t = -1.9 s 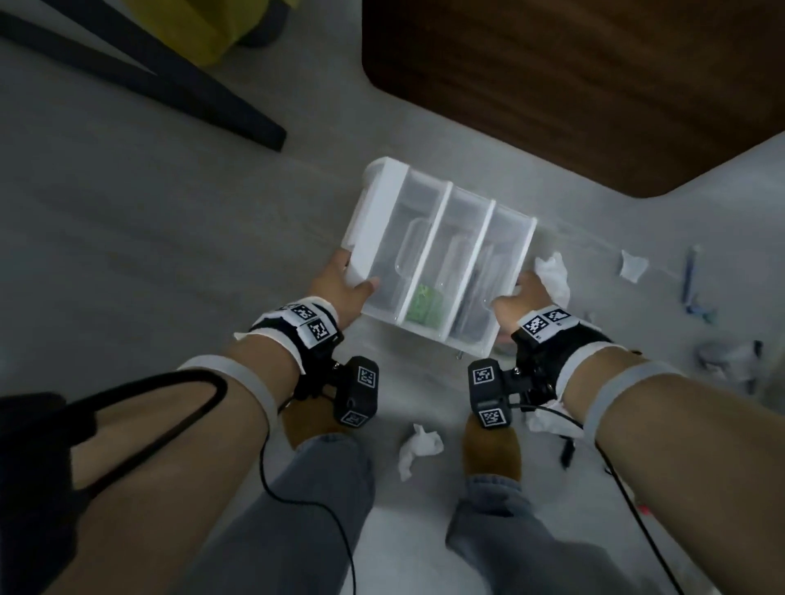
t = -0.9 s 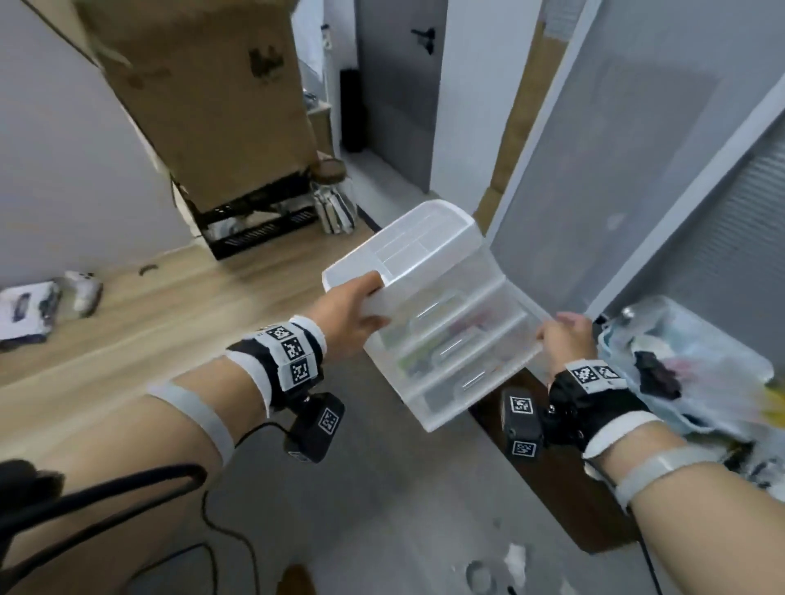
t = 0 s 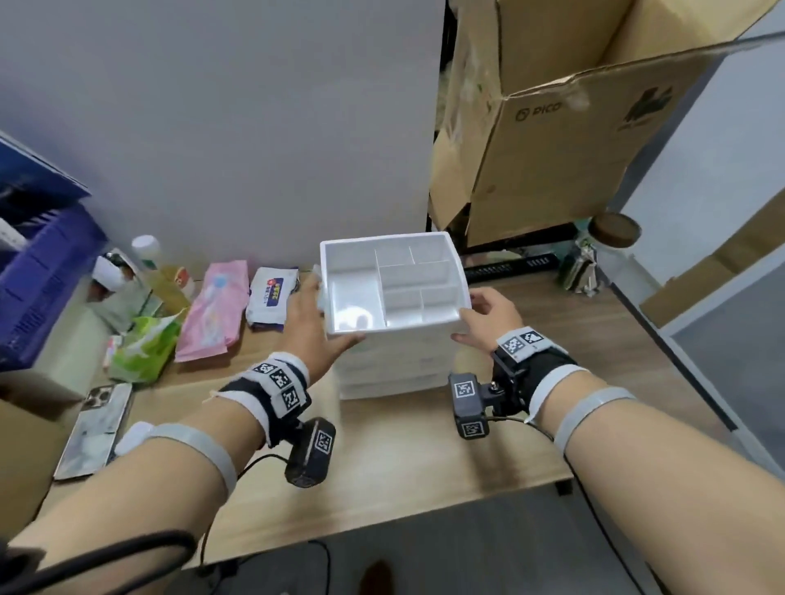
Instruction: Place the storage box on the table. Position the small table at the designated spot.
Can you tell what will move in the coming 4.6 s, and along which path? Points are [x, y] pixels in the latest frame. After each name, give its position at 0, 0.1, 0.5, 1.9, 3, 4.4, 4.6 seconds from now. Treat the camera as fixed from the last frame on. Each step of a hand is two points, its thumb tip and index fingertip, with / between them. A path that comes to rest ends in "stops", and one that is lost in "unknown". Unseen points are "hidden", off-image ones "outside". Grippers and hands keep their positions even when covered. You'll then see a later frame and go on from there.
white plastic drawer storage box: [394, 313] [386, 299] [386, 251] hidden hidden hidden hidden
left hand: [367, 332]/[323, 276] [348, 297]/[322, 283] [343, 251]/[331, 261] outside [732, 529]/[715, 509] [745, 557]/[695, 561] [738, 572]/[739, 582]
right hand: [460, 321]/[465, 300] [448, 306]/[457, 285] [441, 257]/[440, 250] outside outside outside outside

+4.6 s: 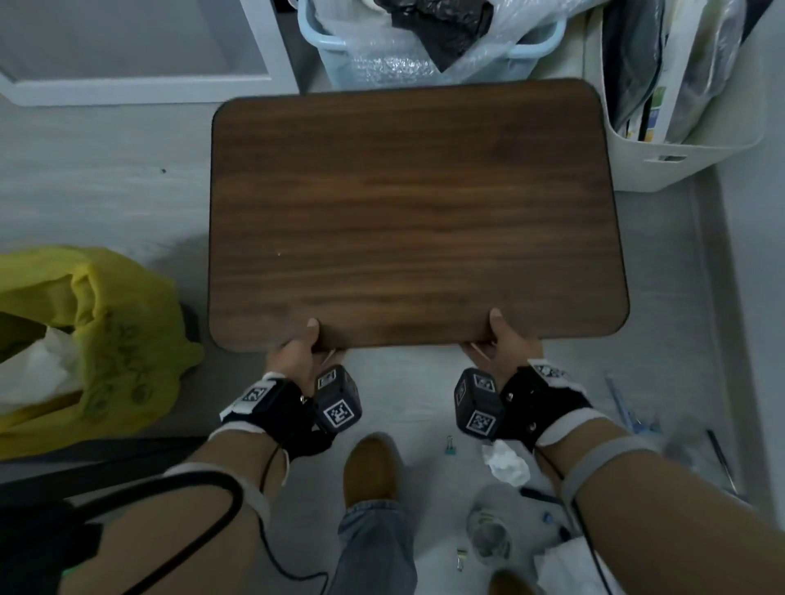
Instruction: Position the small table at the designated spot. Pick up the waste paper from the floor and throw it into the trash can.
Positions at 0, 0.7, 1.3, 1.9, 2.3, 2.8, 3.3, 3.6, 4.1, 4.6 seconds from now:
small dark wooden folding table: [417, 215] [421, 80] stops
crumpled white tissue wad: [505, 462] [505, 462] [505, 462] [505, 462] [505, 462] [516, 467] [527, 444] [569, 437] [534, 434] [552, 434]
small white paper scrap: [568, 419] [568, 419] [568, 419] [568, 419] [568, 419] [568, 419] [568, 419] [568, 419] [566, 419] [564, 444]
wrinkled white tissue sheet: [572, 569] [572, 569] [572, 569] [572, 569] [572, 569] [563, 567] [565, 543] [648, 514] [672, 515] [694, 524]
folded white tissue sheet: [719, 547] [719, 547] [719, 547] [719, 547] [719, 547] [719, 547] [719, 547] [732, 538] [718, 519] [705, 526]
left hand: [323, 324]/[336, 334] [333, 465]/[307, 446] outside outside outside [530, 511]/[522, 475] [534, 459]/[530, 447] [578, 456]/[580, 439] [541, 448]/[560, 418] [563, 446]/[556, 442]
right hand: [490, 314]/[495, 321] [555, 445]/[551, 445] outside outside outside outside/[593, 571] [602, 558]/[596, 550] [681, 549]/[683, 543] [690, 549]/[709, 533] [721, 560]/[728, 551]

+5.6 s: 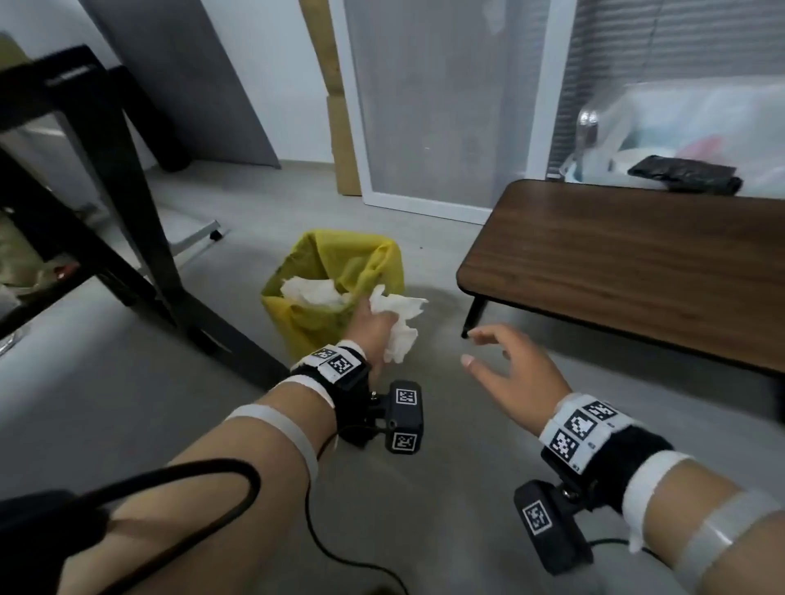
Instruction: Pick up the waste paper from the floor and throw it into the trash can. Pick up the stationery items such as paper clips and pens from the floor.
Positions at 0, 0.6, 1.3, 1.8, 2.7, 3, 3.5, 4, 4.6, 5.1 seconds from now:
crumpled white tissue wad: [395, 319] [345, 278] hidden hidden hidden hidden hidden hidden hidden hidden
wrinkled white tissue sheet: [397, 321] [345, 278] hidden hidden hidden hidden hidden hidden hidden hidden
folded white tissue sheet: [397, 321] [345, 278] hidden hidden hidden hidden hidden hidden hidden hidden
left hand: [407, 305]/[403, 295] [410, 310]/[394, 283] outside outside outside outside outside outside outside outside
right hand: [464, 361]/[468, 340] [510, 463]/[516, 451] outside outside outside outside outside outside outside outside

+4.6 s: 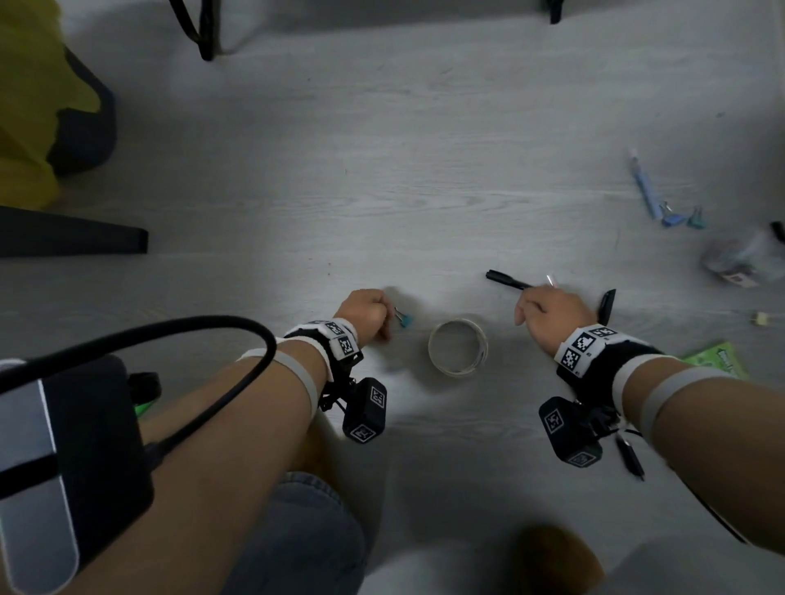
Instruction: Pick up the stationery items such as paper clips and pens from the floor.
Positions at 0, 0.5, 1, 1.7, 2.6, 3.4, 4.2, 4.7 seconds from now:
teal binder clip: [404, 320] [407, 318] [476, 258] [522, 267] [570, 268] hidden hidden hidden
yellow binder clip: hidden hidden hidden [516, 273] [560, 279] hidden hidden hidden
blue binder clip: hidden hidden [548, 273] [522, 267] [570, 268] hidden hidden hidden
pale yellow binder clip: [761, 319] [761, 319] [761, 319] [761, 319] [761, 319] [761, 318] [779, 361] outside
left hand: [375, 315]/[391, 318] [400, 324]/[401, 311] [475, 268]/[477, 252] [530, 251]/[543, 263] [588, 247]/[595, 268] [682, 235]/[682, 210] [669, 229]/[660, 214] [724, 209]/[696, 207]
right hand: [532, 303]/[521, 323] [552, 314]/[545, 329] [536, 275]/[539, 258] [574, 309]/[589, 313] [620, 278]/[624, 276] [765, 340]/[777, 309] [780, 363]/outside outside

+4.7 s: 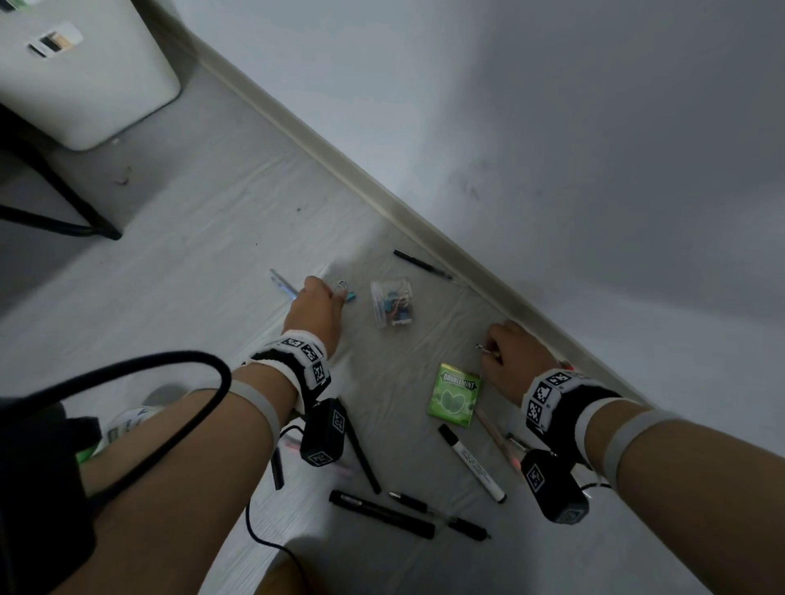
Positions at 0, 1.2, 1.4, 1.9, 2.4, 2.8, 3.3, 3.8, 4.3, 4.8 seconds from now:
pale yellow binder clip: [487, 351] [483, 343] [435, 332] [235, 283] hidden hidden hidden hidden hidden hidden
small pink binder clip: [123, 180] [123, 180] [123, 180] [123, 180] [123, 180] [123, 180] hidden hidden hidden [245, 210]
left hand: [341, 288]/[326, 299] [349, 290]/[338, 300] [324, 286]/[315, 295] [240, 255]/[259, 272] outside outside outside outside outside [230, 202]/[247, 215]
right hand: [485, 352]/[494, 353] [484, 350]/[488, 350] [470, 329]/[472, 337] [242, 290]/[248, 287] [219, 269]/[240, 269] [154, 235]/[165, 220] [105, 223]/[91, 188] [127, 224]/[127, 208] [141, 235]/[140, 232] [246, 207]/[251, 194]

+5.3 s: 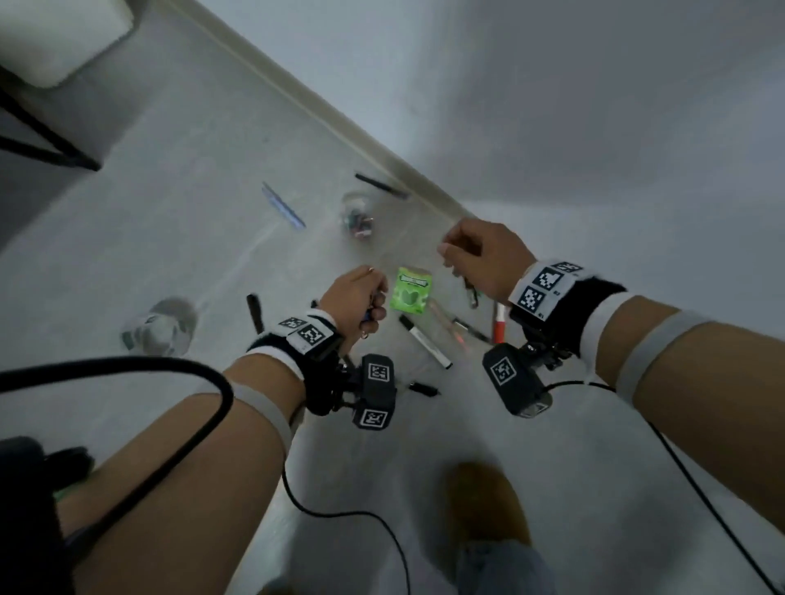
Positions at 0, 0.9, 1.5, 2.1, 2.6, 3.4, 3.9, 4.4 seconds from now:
blue binder clip: hidden hidden [292, 302] [251, 318] [216, 333] [244, 316] [225, 330] [233, 335]
teal binder clip: hidden hidden hidden [210, 338] [217, 318] hidden hidden hidden
teal binder clip: hidden hidden [323, 273] [210, 338] [217, 318] hidden hidden hidden
clear plastic jar of clips: [357, 217] [357, 217] [357, 217] [348, 223] [224, 269] [261, 278] [239, 293] [253, 299]
clear round jar lid: hidden hidden hidden hidden [214, 254] [260, 267] [261, 279] [345, 313]
left hand: [377, 273]/[382, 288] [362, 286]/[356, 305] [300, 256]/[323, 281] [198, 290]/[209, 328] [188, 265]/[239, 298] [226, 229]/[287, 271] [209, 252]/[256, 299] [209, 268]/[283, 305]
right hand: [437, 247]/[442, 252] [481, 304]/[474, 281] [323, 283]/[310, 250] [355, 244]/[340, 203] [211, 244]/[209, 243] [228, 306]/[261, 246] [270, 309]/[256, 254] [334, 335]/[340, 275]

